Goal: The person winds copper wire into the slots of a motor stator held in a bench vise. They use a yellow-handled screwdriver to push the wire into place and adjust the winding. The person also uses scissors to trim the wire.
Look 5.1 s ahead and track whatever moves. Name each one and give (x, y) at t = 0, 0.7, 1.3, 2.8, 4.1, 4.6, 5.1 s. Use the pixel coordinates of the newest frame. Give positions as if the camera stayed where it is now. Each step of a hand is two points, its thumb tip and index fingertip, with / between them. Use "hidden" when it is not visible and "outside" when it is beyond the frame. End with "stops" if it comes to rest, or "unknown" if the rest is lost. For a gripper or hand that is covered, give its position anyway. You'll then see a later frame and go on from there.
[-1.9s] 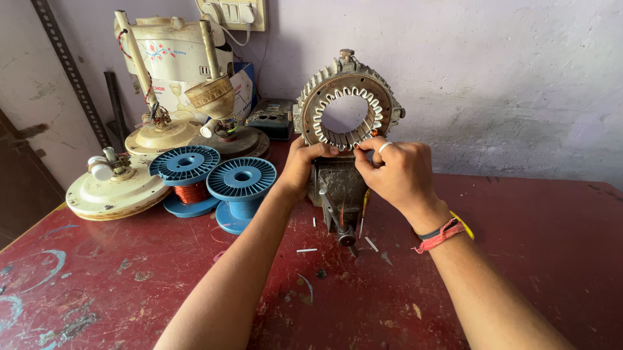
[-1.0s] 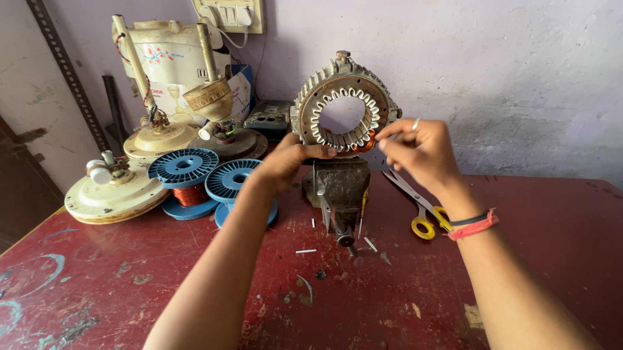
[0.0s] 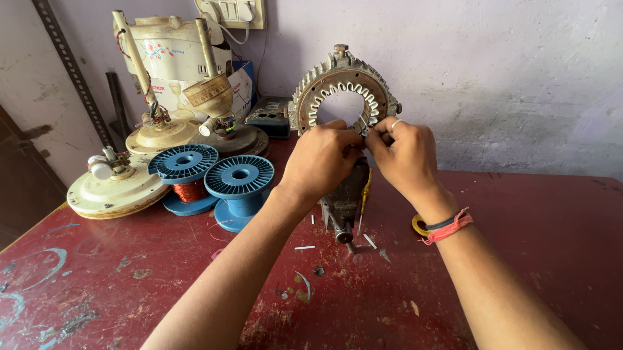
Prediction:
right hand: (370, 132)/(375, 135) (396, 92)/(371, 94) (396, 97)/(367, 93) (371, 148)/(365, 112) (366, 137)/(361, 111) stops

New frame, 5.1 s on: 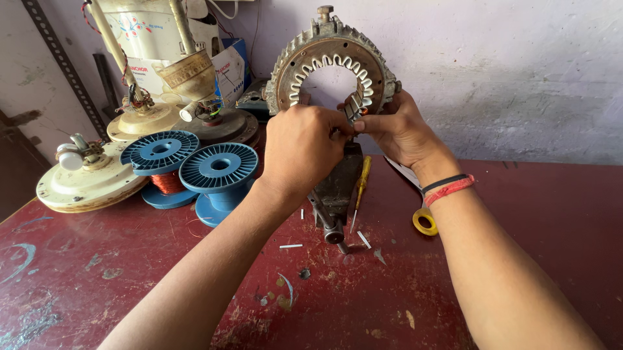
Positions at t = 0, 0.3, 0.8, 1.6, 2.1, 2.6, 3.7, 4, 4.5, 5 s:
thin copper wire: (354, 127) (355, 128) (355, 127) (359, 125) (353, 126) (344, 136) (361, 169) (365, 182) (365, 184) (356, 195)
left hand: (342, 132)/(347, 131) (340, 132)/(346, 132) (341, 131)/(347, 130) (350, 139)/(352, 116) (288, 108)/(291, 99) (294, 156)/(336, 137) (320, 174)/(331, 132) (316, 155)/(321, 133) (308, 195)/(325, 140) (305, 198)/(311, 137)
right hand: (356, 127)/(354, 93) (358, 128)/(353, 95) (360, 118)/(355, 90) (370, 102)/(359, 82) (454, 36)/(453, 48) (340, 205)/(324, 185) (345, 114)/(326, 99) (339, 123)/(341, 107) (342, 112)/(333, 101) (330, 114)/(320, 94)

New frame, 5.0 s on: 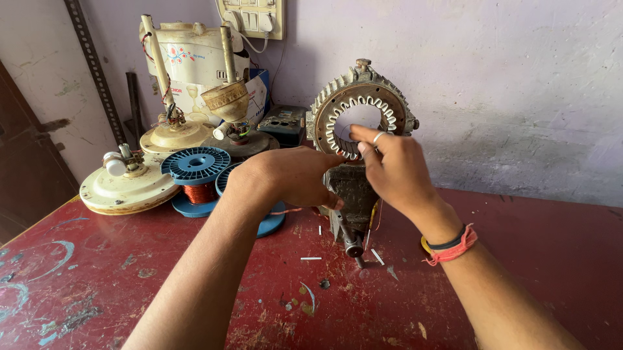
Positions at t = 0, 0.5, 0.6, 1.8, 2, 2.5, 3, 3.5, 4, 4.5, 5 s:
thin copper wire: (380, 212) (370, 213) (370, 214) (367, 216) (369, 218) (368, 219) (369, 228) (368, 237) (373, 219) (367, 216) (358, 212)
left hand: (338, 212)/(341, 161) (277, 140)/(276, 142) (283, 132)/(290, 132) (314, 160)/(331, 146) (340, 163)/(342, 148) (344, 164)/(347, 156) (344, 163)/(348, 155) (342, 161)/(344, 148) (339, 162)/(342, 150) (338, 163)/(342, 148) (342, 164)/(343, 145)
right hand: (360, 143)/(352, 126) (343, 169)/(345, 137) (343, 168)/(345, 137) (336, 159)/(337, 137) (338, 162)/(336, 137) (370, 164)/(367, 160) (363, 173)/(369, 182) (357, 192)/(368, 199) (383, 183)/(394, 193) (366, 159)/(362, 141) (355, 164)/(357, 144)

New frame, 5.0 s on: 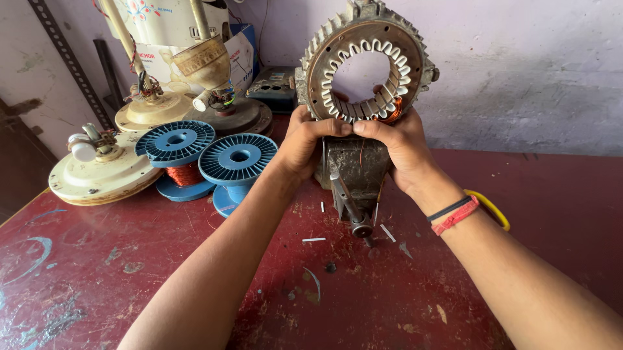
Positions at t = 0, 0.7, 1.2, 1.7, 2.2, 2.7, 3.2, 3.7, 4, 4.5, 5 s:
thin copper wire: (366, 185) (361, 173) (362, 173) (366, 174) (363, 170) (360, 165) (357, 161) (352, 168) (339, 189) (382, 180) (380, 175)
right hand: (360, 128)/(361, 103) (364, 128)/(373, 82) (369, 127)/(374, 83) (369, 128)/(371, 91) (366, 129)/(365, 99) (474, 39)/(471, 59) (363, 150)/(353, 143) (368, 165)/(380, 170) (326, 300)/(333, 291) (387, 155)/(346, 144) (379, 158)/(363, 154)

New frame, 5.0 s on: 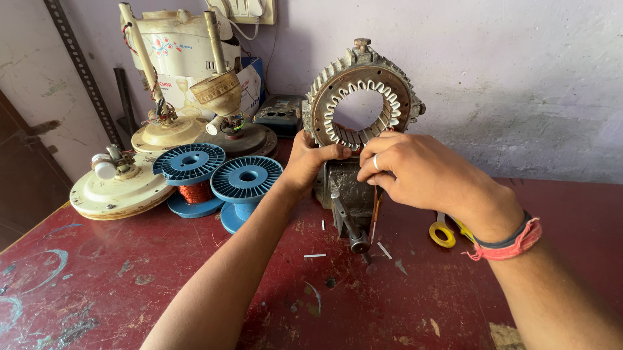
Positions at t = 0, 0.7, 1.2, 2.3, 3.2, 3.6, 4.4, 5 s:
thin copper wire: (376, 194) (325, 180) (337, 191) (342, 189) (267, 248) (276, 281) (340, 187) (344, 209)
right hand: (374, 179)/(360, 176) (374, 175)/(368, 181) (315, 265)/(348, 258) (352, 295)/(283, 290) (362, 184)/(353, 180) (316, 260)/(320, 257) (340, 275)/(312, 284) (353, 209)/(355, 215)

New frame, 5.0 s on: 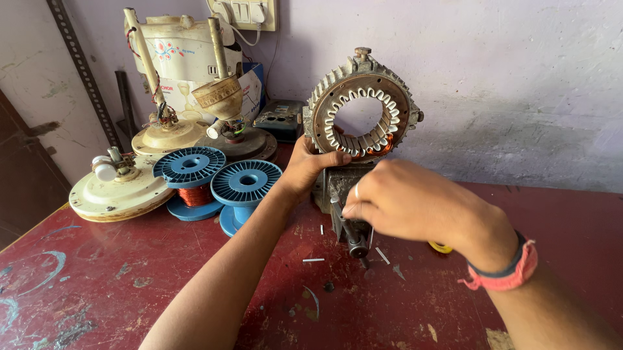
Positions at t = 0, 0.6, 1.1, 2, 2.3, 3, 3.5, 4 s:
thin copper wire: (344, 212) (306, 307) (386, 215) (384, 205) (376, 205) (368, 198) (364, 195) (360, 200)
left hand: (348, 160)/(348, 137) (358, 158)/(350, 129) (357, 161)/(354, 139) (349, 156)/(348, 127) (350, 149)/(346, 122) (348, 148)/(348, 128) (329, 132)/(339, 120) (332, 143)/(341, 127)
right hand: (353, 212)/(354, 218) (325, 297)/(349, 296) (392, 178)/(368, 181) (376, 143)/(389, 140) (373, 143)/(379, 140) (353, 156)/(351, 131) (344, 158)/(348, 140) (342, 157)/(355, 145)

